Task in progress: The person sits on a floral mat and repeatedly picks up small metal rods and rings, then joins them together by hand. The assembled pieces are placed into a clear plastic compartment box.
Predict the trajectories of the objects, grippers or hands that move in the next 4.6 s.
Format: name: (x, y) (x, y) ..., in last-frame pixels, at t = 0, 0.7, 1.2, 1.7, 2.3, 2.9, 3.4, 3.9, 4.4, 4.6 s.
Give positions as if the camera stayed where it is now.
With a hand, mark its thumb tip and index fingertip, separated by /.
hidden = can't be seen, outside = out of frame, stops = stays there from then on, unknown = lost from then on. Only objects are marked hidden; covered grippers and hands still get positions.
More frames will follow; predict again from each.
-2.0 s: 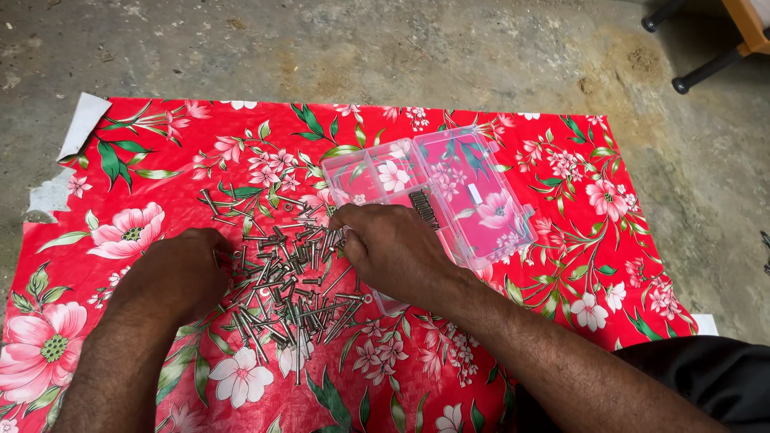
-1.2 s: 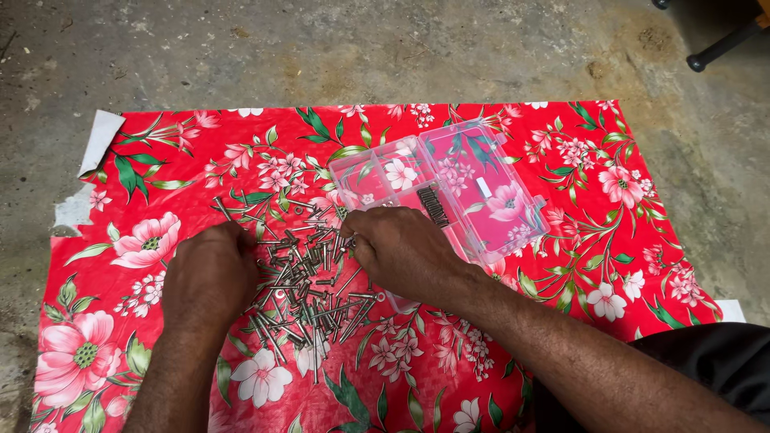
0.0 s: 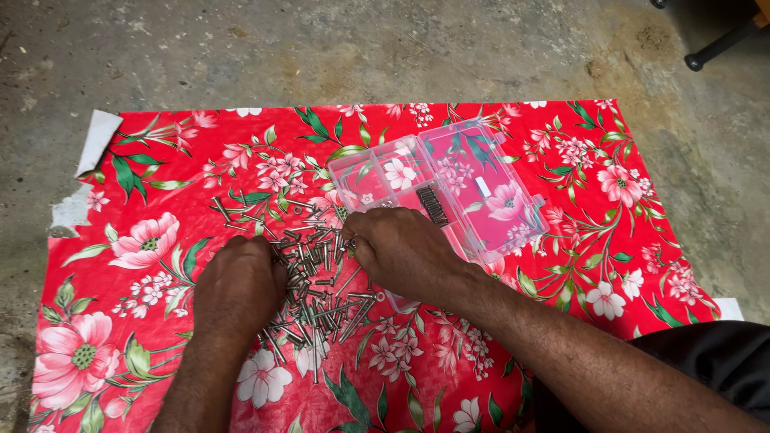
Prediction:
small metal ring: hidden (323, 238) (329, 230) (329, 228) stops
left hand: (280, 264)/(266, 259) (310, 237)/(323, 245) (316, 231)/(327, 236) (317, 230)/(326, 233) (317, 231)/(327, 233) (313, 229)/(324, 232) (318, 231)/(327, 235) stops
right hand: (360, 241)/(354, 236) (332, 246)/(321, 228) (331, 244)/(328, 222) (329, 242)/(331, 222) (333, 237)/(329, 219) stops

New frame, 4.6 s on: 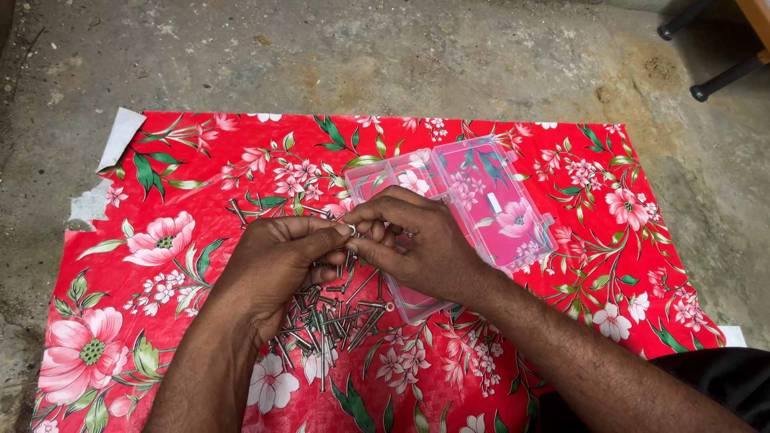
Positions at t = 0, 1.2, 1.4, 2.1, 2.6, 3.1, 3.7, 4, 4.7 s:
small metal ring: (351, 230) (356, 232) (356, 232) (352, 238) (412, 190) (404, 234) (400, 239) hidden hidden
left hand: (341, 232)/(348, 240) (347, 234)/(352, 241) (349, 234)/(352, 241) (346, 235)/(351, 243) (332, 233)/(340, 242) (330, 231)/(334, 242) (332, 230)/(336, 247) (331, 232)/(335, 248) (286, 212)/(297, 217)
right hand: (357, 246)/(351, 223) (355, 247)/(348, 225) (357, 247)/(349, 226) (356, 248)/(349, 226) (417, 192)/(416, 188) (412, 241)/(408, 236) (407, 251)/(411, 236) (398, 247)/(408, 232) (400, 232)/(406, 213)

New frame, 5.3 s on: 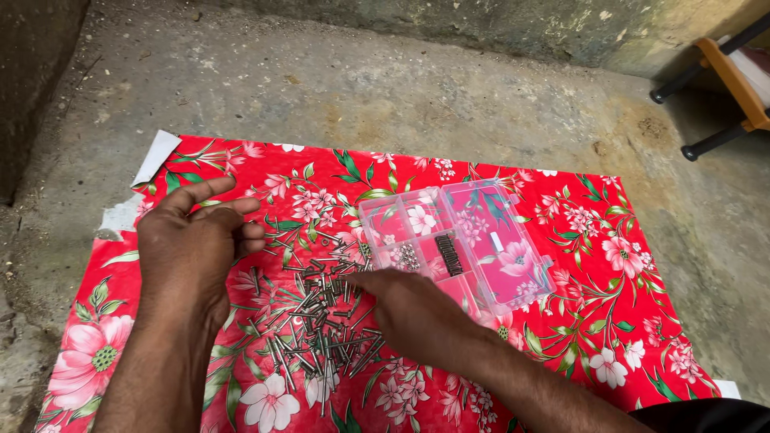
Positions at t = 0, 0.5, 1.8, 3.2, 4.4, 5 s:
left hand: (234, 210)/(229, 181) (250, 209)/(246, 186) (265, 215)/(267, 200) (318, 289)/(318, 281) (327, 286)/(325, 285) (332, 288)/(326, 289)
right hand: (379, 306)/(352, 277) (396, 343)/(354, 287) (383, 302)/(351, 275) (397, 321)/(349, 268) (390, 333)/(366, 303) (383, 318)/(357, 288)

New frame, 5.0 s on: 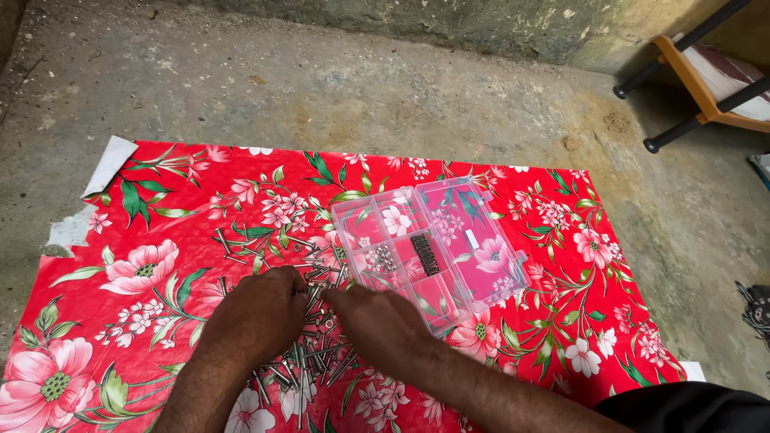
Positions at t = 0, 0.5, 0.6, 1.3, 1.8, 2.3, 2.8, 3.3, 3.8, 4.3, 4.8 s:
small metal ring: hidden hidden hidden hidden (326, 282) (341, 258) stops
left hand: (302, 296)/(296, 297) (299, 292)/(295, 292) (298, 292)/(295, 293) (303, 295)/(298, 294) (308, 276)/(304, 279) (329, 259)/(331, 252) (331, 257)/(329, 245) stops
right hand: (355, 324)/(328, 294) (352, 338)/(334, 322) (355, 336)/(336, 322) (353, 333)/(341, 319) (336, 287)/(335, 282) (345, 269)/(342, 228) (348, 265)/(342, 247) stops

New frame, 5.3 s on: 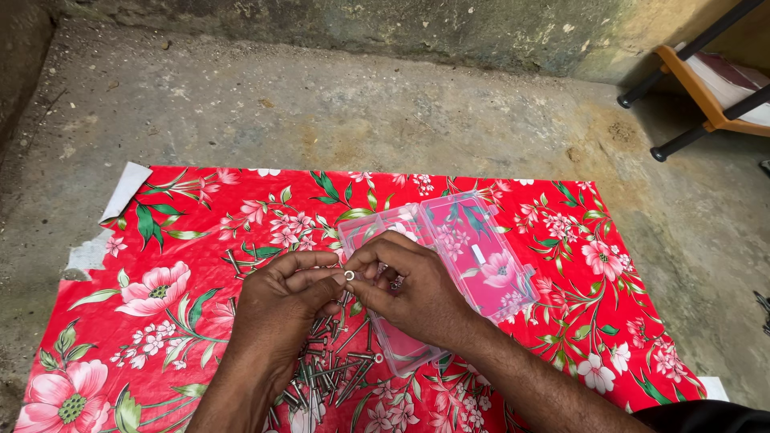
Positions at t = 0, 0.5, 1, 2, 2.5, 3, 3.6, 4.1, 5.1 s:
small metal ring: (349, 275) (350, 276) (380, 254) (388, 283) hidden hidden hidden hidden hidden
left hand: (337, 281)/(335, 261) (337, 284)/(336, 260) (321, 275)/(326, 262) (320, 278)/(328, 267) (321, 275)/(327, 268) (319, 276)/(328, 268) (319, 274)/(326, 267) (291, 285)/(297, 277) (311, 412)/(252, 323)
right hand: (350, 288)/(354, 270) (349, 287)/(351, 267) (384, 261)/(381, 249) (397, 296)/(393, 290) (400, 299)/(413, 288) (400, 293)/(413, 286) (416, 287)/(431, 277) (417, 343)/(429, 335) (355, 410)/(348, 412)

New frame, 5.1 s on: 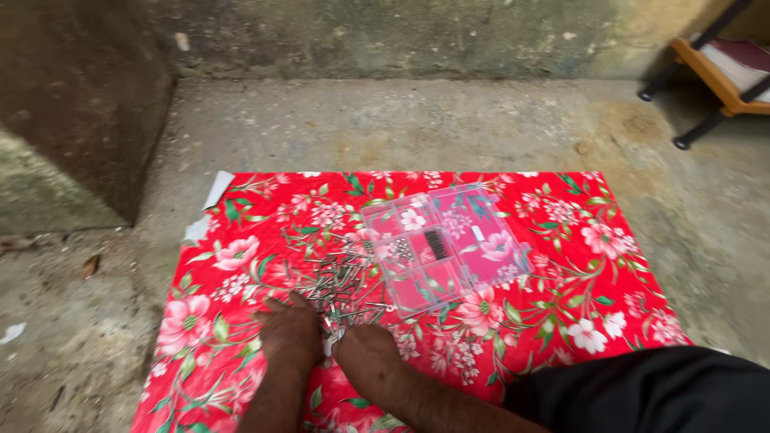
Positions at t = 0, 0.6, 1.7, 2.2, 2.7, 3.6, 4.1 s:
left hand: (326, 362)/(287, 293) (317, 361)/(286, 288) (302, 312)/(289, 278) (286, 272)/(285, 250) (275, 229)/(280, 223) stops
right hand: (359, 362)/(354, 364) (331, 363)/(339, 357) (370, 284)/(371, 283) (368, 243)/(362, 233) (349, 245)/(334, 237) (335, 277)/(327, 277) (371, 232)/(368, 227)

